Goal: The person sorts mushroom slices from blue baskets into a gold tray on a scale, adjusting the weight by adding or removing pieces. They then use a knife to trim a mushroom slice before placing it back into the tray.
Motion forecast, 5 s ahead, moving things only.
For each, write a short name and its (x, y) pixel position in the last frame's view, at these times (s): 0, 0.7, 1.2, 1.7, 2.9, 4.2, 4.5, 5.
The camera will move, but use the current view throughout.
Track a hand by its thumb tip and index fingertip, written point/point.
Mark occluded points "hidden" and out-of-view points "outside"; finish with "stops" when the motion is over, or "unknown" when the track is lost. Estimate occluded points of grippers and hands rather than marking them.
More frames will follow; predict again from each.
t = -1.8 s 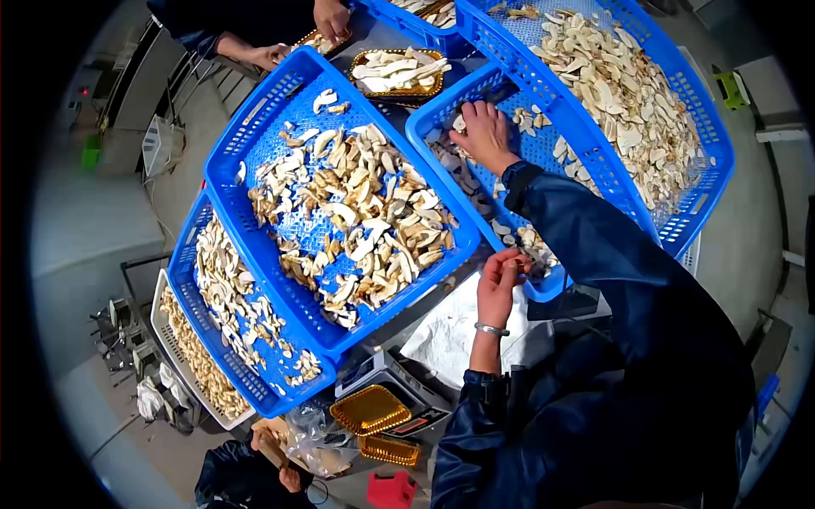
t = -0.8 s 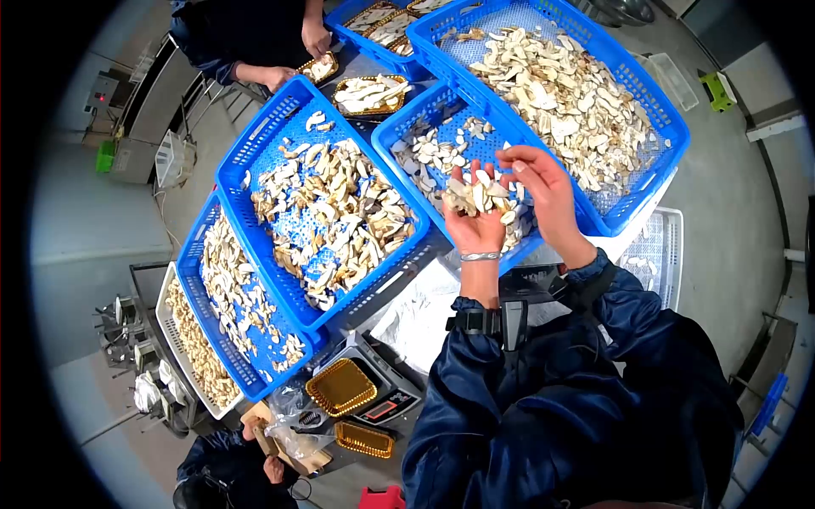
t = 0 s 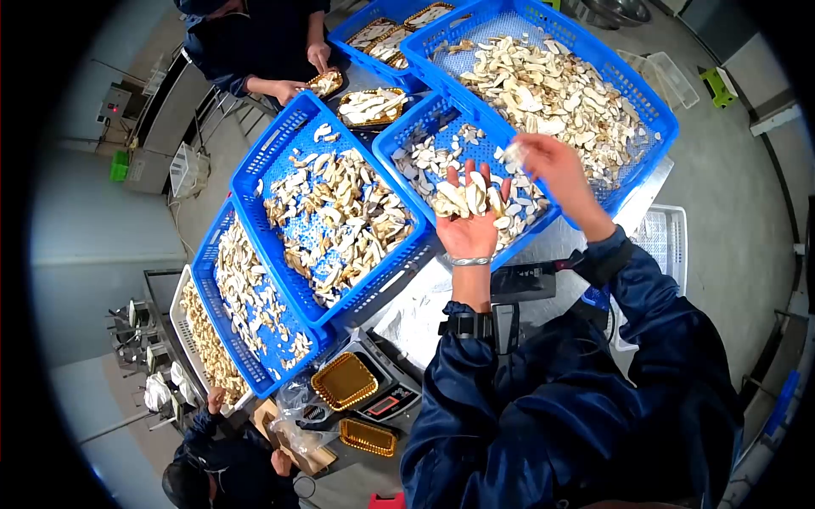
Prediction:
handful of mushroom slices: (467, 197) (507, 189) (522, 187) (521, 185) (486, 197) (500, 198) (504, 189) (486, 204)
left hand: (442, 191)/(449, 165) (486, 173)/(497, 148) (497, 169)/(511, 147) (496, 169)/(508, 146) (456, 183)/(466, 151) (473, 178)/(483, 149) (478, 167)/(493, 151) (460, 184)/(472, 155)
right hand: (528, 147)/(522, 138) (519, 169)/(518, 164) (539, 151)/(534, 151) (554, 140)/(551, 133) (504, 168)/(504, 164) (521, 145)/(517, 142) (514, 174)/(505, 162) (501, 176)/(496, 166)

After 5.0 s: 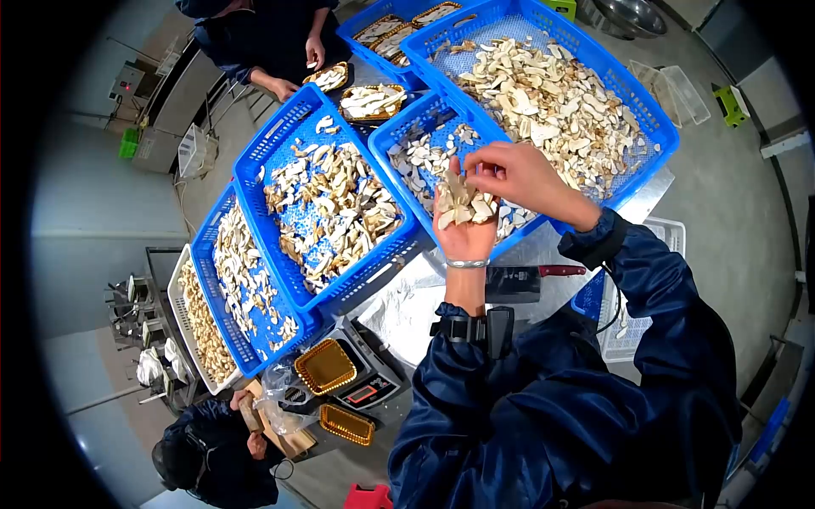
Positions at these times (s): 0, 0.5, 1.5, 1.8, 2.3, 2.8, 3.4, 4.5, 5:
handful of mushroom slices: (463, 204) (463, 205) (458, 212) (459, 216) (411, 301) (332, 367) (339, 364) stops
left hand: (439, 183)/(453, 156) (434, 188)/(446, 157) (428, 197)/(443, 164) (428, 204)/(442, 170) (374, 310)/(376, 292) (302, 379)/(301, 367) (311, 394)/(307, 391) (376, 406)/(378, 407) (355, 408)/(352, 410)
right hand: (476, 177)/(473, 167) (507, 120)/(504, 113) (485, 176)/(484, 177) (493, 183)/(484, 175) (467, 238)/(461, 235) (353, 374)/(352, 370) (327, 380)/(325, 374) (317, 365)/(314, 359) (332, 374)/(333, 366)

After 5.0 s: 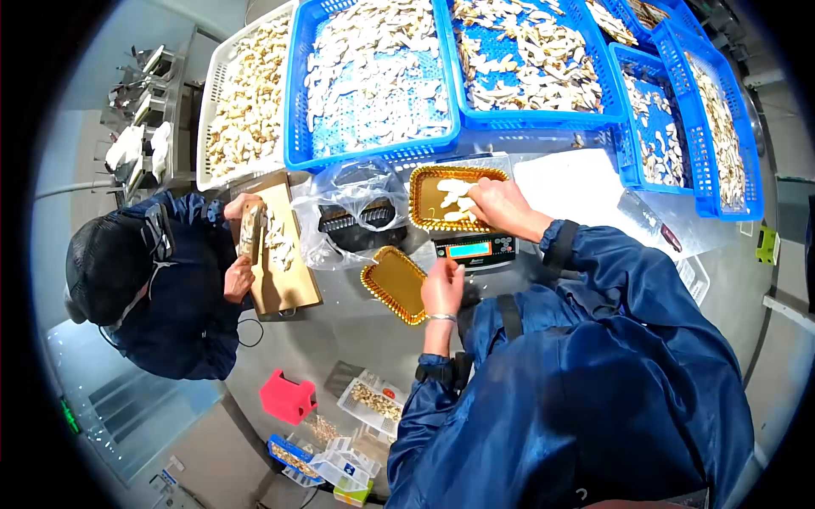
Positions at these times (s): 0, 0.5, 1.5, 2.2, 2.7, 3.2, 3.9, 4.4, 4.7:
gold tray: (458, 199) (458, 199) (480, 196) (479, 195) (485, 195) (493, 199) stops
small bunch of mushroom slices: hidden hidden hidden hidden hidden hidden (570, 58) (535, 53) (553, 51)
left hand: (460, 265)/(452, 267) (430, 204)/(425, 196) (470, 196)/(464, 175) (465, 195)/(451, 184) (459, 195)/(444, 184) (443, 165)/(438, 156) (504, 97)/(503, 93) (497, 76)/(498, 78) (486, 64)/(492, 65)
right hand: (473, 203)/(482, 195) (503, 188)/(502, 198) (517, 191)/(521, 185) (502, 182)/(502, 172) (537, 128)/(536, 125) (563, 82)/(569, 83) (570, 36)/(560, 43) (536, 49)/(545, 50) (552, 36)/(558, 41)

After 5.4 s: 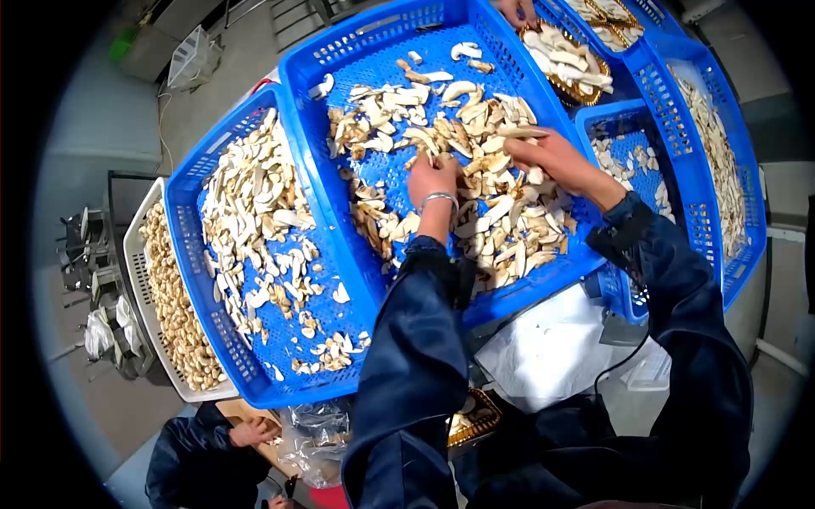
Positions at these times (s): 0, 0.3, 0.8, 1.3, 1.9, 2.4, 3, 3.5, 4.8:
long white mushroom slice: hidden (402, 215) (391, 272) (380, 333) (403, 457) (400, 471) (427, 450) stops
small bunch of mushroom slices: (516, 134) (456, 147) (502, 184) (487, 200) (431, 430) (443, 430) hidden hidden hidden
left hand: (455, 155)/(435, 164) (389, 189)/(399, 189) (476, 225)/(462, 218) (407, 320)/(399, 319) (409, 448)/(405, 441) (405, 461)/(406, 455) (432, 444)/(429, 437) (440, 441)/(434, 433) (442, 435)/(443, 429)
right hand: (507, 141)/(500, 142) (476, 164)/(477, 155) (510, 193)/(514, 189) (495, 213)/(490, 198) (439, 451)/(428, 434) (504, 412)/(496, 398) (493, 416)/(490, 406) (588, 224)/(578, 218) (540, 245)/(542, 236)

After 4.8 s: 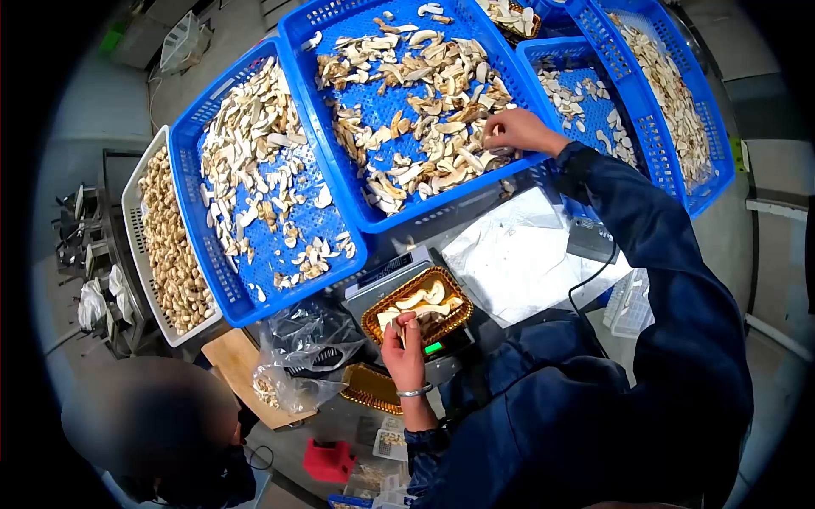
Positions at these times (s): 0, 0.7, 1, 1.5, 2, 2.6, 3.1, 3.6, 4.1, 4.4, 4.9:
long white mushroom slice: (400, 331) (380, 393) (391, 404) hidden hidden (453, 390) (433, 404) (399, 415) (400, 409) (422, 402) (495, 367)
brownish mushroom slice: hidden hidden hidden hidden hidden hidden (453, 410) (422, 420) (428, 414) (462, 400) (528, 368)
small tan mushroom piece: (490, 137) (451, 264) hidden hidden hidden hidden hidden hidden hidden hidden hidden
left hand: (410, 318)/(412, 314) (386, 380)/(388, 375) (396, 393)/(399, 388) (423, 325)/(405, 318) (396, 317)/(388, 314) (427, 379)/(444, 362) (413, 405)/(431, 387) (394, 422)/(392, 408) (406, 414)/(397, 409) (419, 404)/(414, 395) (472, 366)/(469, 357)
right hand: (491, 139)/(493, 134) (460, 256)/(448, 246) (463, 278)/(453, 271) (532, 129)/(526, 127) (474, 105)/(470, 100) (467, 348)/(460, 336) (441, 407)/(438, 396) (402, 418)/(405, 414) (414, 403)/(412, 406) (430, 410)/(431, 405) (510, 356)/(497, 356)

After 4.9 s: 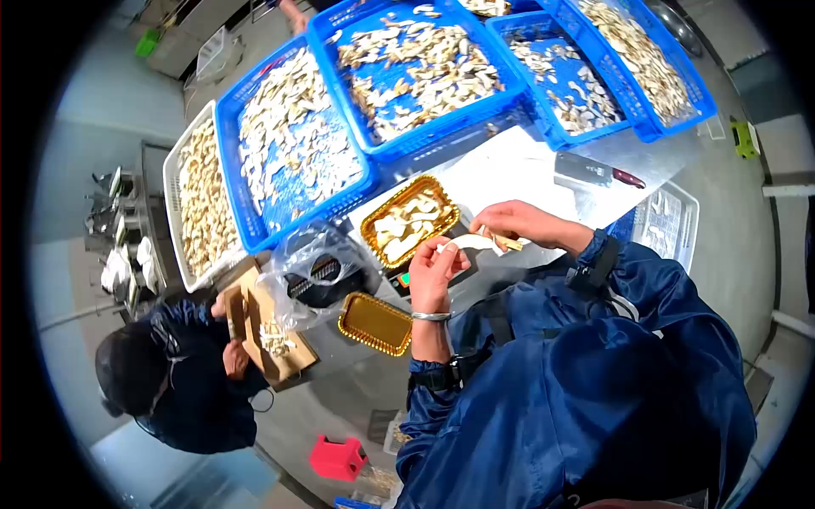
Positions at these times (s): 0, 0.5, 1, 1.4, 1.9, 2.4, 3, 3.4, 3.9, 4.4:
cleaver with red handle: (596, 172) (596, 172) (596, 172) (608, 174) (613, 185) (684, 158) (685, 118) (684, 99) (622, 163) (589, 171)
long white mushroom slice: (474, 242) (556, 165) (605, 128) (637, 103) (645, 100) (647, 102) (638, 104) (633, 102) (553, 163) (418, 242)
brownish mushroom slice: (507, 242) (619, 144) hidden hidden hidden hidden hidden hidden hidden hidden
left hand: (451, 241)/(449, 235) (548, 168)/(542, 163) (600, 128)/(595, 124) (632, 103)/(626, 100) (638, 98)/(634, 97) (640, 101)/(634, 98) (639, 101)/(635, 99) (632, 99)/(628, 95) (551, 161)/(543, 158) (414, 245)/(411, 240)
right hand: (484, 221)/(475, 230) (633, 118)/(608, 123) (688, 84)/(685, 69) (634, 168)/(631, 155) (634, 187)/(631, 178) (705, 193)/(708, 189) (700, 147)/(703, 140) (699, 139)/(701, 131) (644, 180)/(643, 180) (606, 170)/(602, 162)

